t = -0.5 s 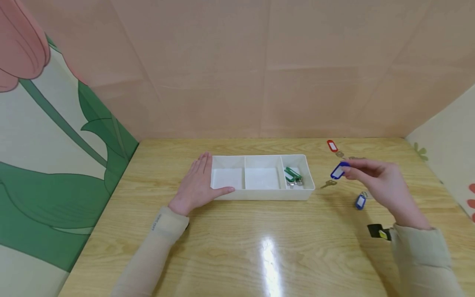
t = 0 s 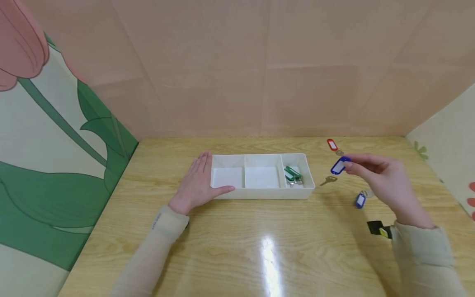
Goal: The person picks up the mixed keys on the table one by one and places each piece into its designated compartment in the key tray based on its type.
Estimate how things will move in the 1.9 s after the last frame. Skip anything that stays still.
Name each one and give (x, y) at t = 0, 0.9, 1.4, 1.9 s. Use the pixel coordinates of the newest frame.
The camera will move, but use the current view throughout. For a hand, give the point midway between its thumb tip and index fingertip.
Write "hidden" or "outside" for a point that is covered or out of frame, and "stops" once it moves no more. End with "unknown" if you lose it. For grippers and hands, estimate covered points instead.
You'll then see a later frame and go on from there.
key with blue tag: (338, 168) (330, 167) (326, 167) (316, 167)
right hand: (355, 163) (348, 161) (345, 160) (334, 158)

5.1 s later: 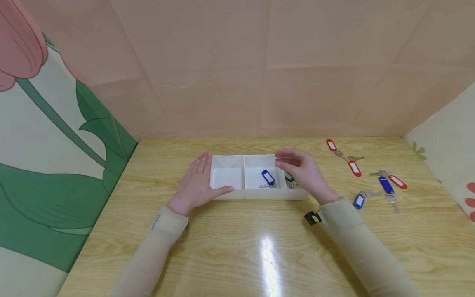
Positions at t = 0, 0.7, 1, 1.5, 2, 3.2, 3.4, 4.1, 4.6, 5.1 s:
right hand: (284, 159) (292, 154) (296, 154) (307, 155) (319, 158) (349, 165) (353, 164) (369, 162) (380, 168) (386, 174)

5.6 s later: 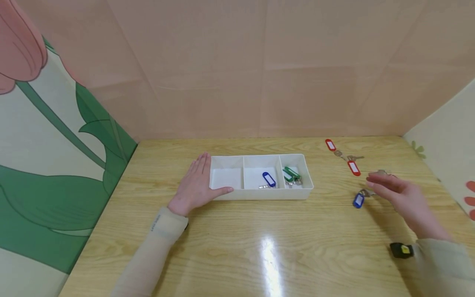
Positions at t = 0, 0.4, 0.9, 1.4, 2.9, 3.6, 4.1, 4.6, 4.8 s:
key with blue tag: (360, 199) (360, 199) (358, 201) (358, 201) (350, 202) (347, 200) (345, 200) (343, 200) (340, 198)
right hand: (379, 180) (379, 184) (372, 189) (371, 194) (367, 196) (365, 190) (361, 188) (357, 188) (355, 188)

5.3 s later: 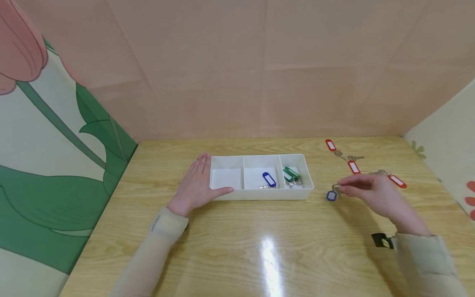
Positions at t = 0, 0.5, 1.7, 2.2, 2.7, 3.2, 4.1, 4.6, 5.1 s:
key with blue tag: (333, 194) (321, 193) (306, 190) (298, 189) (288, 190) (282, 182) (270, 166) (258, 168) (250, 174)
right hand: (349, 186) (339, 185) (322, 184) (314, 183) (304, 183) (297, 175) (283, 160) (271, 162) (269, 158)

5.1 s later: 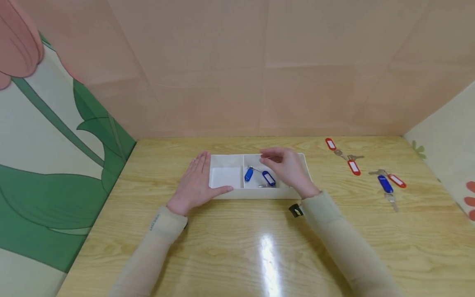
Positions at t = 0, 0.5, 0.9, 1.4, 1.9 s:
right hand: (269, 157) (271, 157) (276, 156) (281, 157) (291, 158)

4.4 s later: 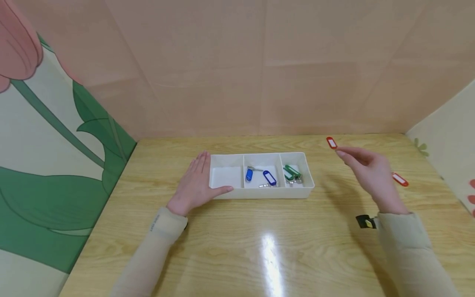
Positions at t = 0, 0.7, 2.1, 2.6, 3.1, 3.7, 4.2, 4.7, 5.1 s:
right hand: (349, 152) (362, 152) (387, 154) (395, 156) (401, 159) (403, 165) (403, 172) (402, 174) (399, 175)

